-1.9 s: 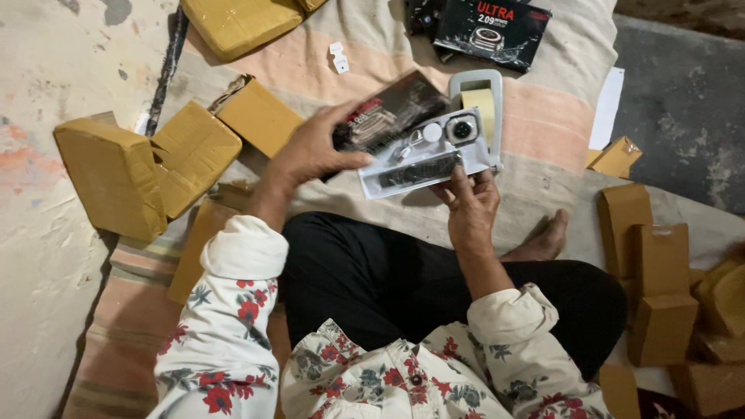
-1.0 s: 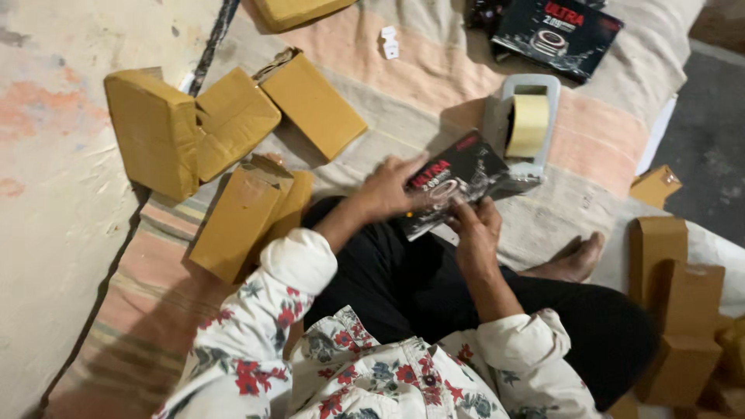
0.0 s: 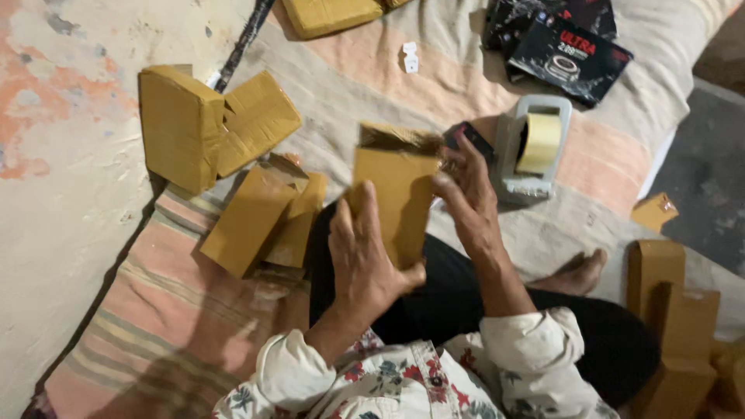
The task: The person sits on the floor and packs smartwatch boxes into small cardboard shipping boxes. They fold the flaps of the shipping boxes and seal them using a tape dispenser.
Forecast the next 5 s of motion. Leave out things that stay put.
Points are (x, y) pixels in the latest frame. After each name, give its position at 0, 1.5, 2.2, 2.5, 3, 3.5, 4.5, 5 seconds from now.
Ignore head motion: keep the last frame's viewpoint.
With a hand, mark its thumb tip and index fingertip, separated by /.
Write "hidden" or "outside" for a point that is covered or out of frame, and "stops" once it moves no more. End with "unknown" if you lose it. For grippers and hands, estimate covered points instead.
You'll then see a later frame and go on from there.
black ULTRA smartwatch box: (468, 144) (445, 156) (444, 147) (480, 197) (487, 149) (475, 143) (491, 161) (489, 158)
small brown cardboard shipping box: (393, 196) (381, 265) (381, 273) (417, 299) (456, 220) (455, 199) (458, 211) (457, 209)
left hand: (418, 262)/(362, 185) (363, 219)/(362, 196) (363, 215)/(367, 198) (424, 245)/(417, 226) (469, 155)/(458, 140) (464, 143)/(442, 116) (472, 142)/(467, 129) (472, 126)/(444, 123)
right hand: (440, 179)/(451, 156) (447, 176)/(462, 181) (458, 169)/(457, 160) (476, 232)/(476, 217) (525, 147)/(510, 141) (479, 170)/(509, 138) (482, 182)/(526, 151) (490, 185)/(537, 165)

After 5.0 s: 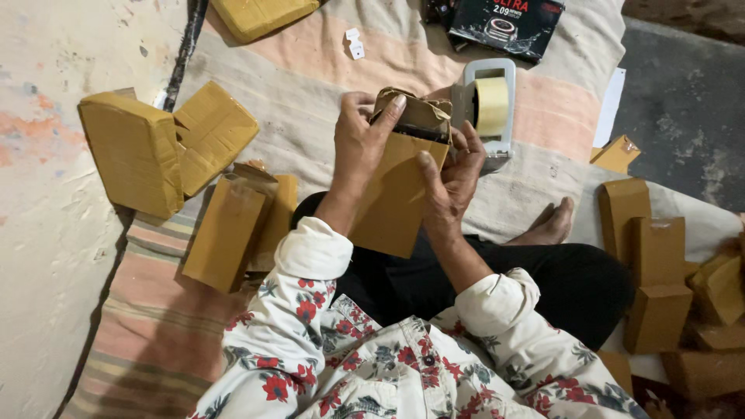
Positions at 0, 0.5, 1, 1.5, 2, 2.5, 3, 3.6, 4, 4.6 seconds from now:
small brown cardboard shipping box: (397, 186) (398, 199) (395, 203) (392, 206) (392, 212) (396, 210) (397, 209) (389, 206) stops
left hand: (398, 104)/(374, 107) (409, 135)/(385, 142) (399, 140)/(380, 142) (392, 151)/(383, 144) (394, 172)/(396, 150) (400, 183)/(404, 160) (401, 188)/(407, 156) (392, 158)/(391, 154) (395, 180)/(408, 157) (375, 179)/(361, 129)
right hand: (426, 157)/(467, 128) (432, 147)/(434, 154) (448, 144)/(433, 146) (414, 158)/(419, 151) (413, 172)/(412, 157) (426, 186)/(422, 151) (418, 192)/(423, 145) (423, 182)/(419, 140) (434, 176)/(414, 151) (420, 164)/(405, 152)

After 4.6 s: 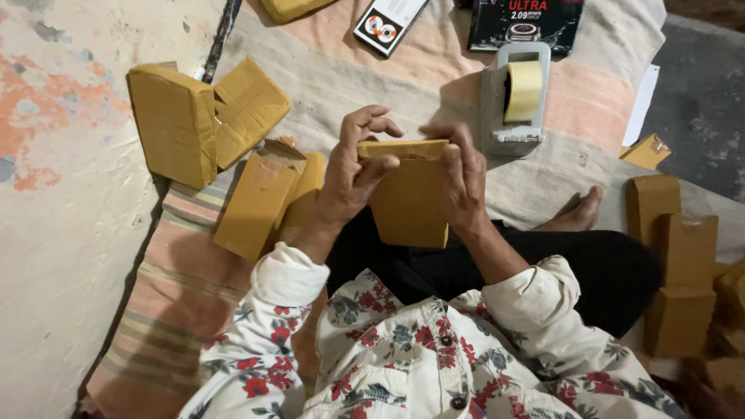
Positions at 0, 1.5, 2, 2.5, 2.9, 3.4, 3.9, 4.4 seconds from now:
small brown cardboard shipping box: (409, 193) (424, 257) (424, 252) (469, 217) (468, 218) (463, 220) (466, 222) (459, 223)
strip of clear tape: hidden hidden hidden hidden (510, 135) (509, 145) (512, 168) (510, 168)
left hand: (397, 159)/(384, 106) (427, 198)/(432, 197) (440, 202)/(434, 188) (490, 173)/(492, 164) (495, 173)/(493, 167) (490, 172)/(485, 164) (491, 175)/(483, 168) (479, 177)/(471, 165)
right hand: (444, 146)/(429, 133) (451, 203)/(439, 194) (480, 193)/(472, 183) (515, 120)/(526, 127) (522, 137)/(523, 150) (520, 163)/(514, 177) (517, 172)/(515, 189) (513, 173)/(513, 185)

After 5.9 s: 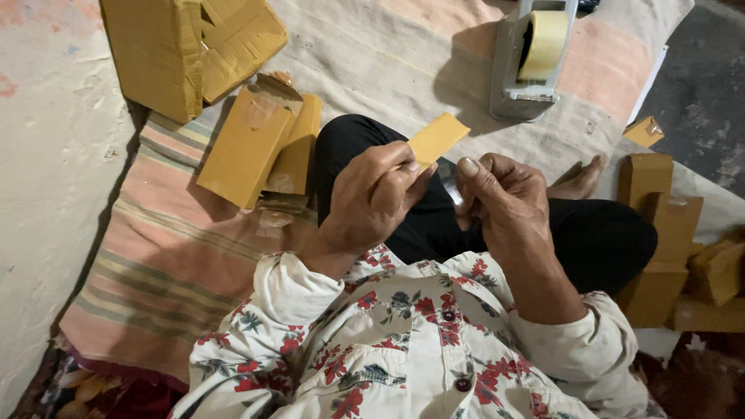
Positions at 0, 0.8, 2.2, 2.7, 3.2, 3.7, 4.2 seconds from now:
small brown cardboard shipping box: (428, 144) (437, 138) (408, 144) (403, 142) (405, 129) (408, 137) (442, 60)
strip of clear tape: (452, 189) (434, 164) (406, 174) (410, 154) hidden hidden hidden
left hand: (432, 169)/(412, 173) (411, 187)/(439, 129) (426, 120)/(389, 129) (437, 145)/(389, 121) (364, 88)/(351, 76) (356, 95)/(349, 92) (420, 5)/outside
right hand: (469, 164)/(473, 196) (437, 157)/(438, 172) (412, 159)/(418, 174) (407, 156)/(407, 166) (463, 134)/(450, 129) (465, 128)/(463, 138) (501, 52)/(487, 65)

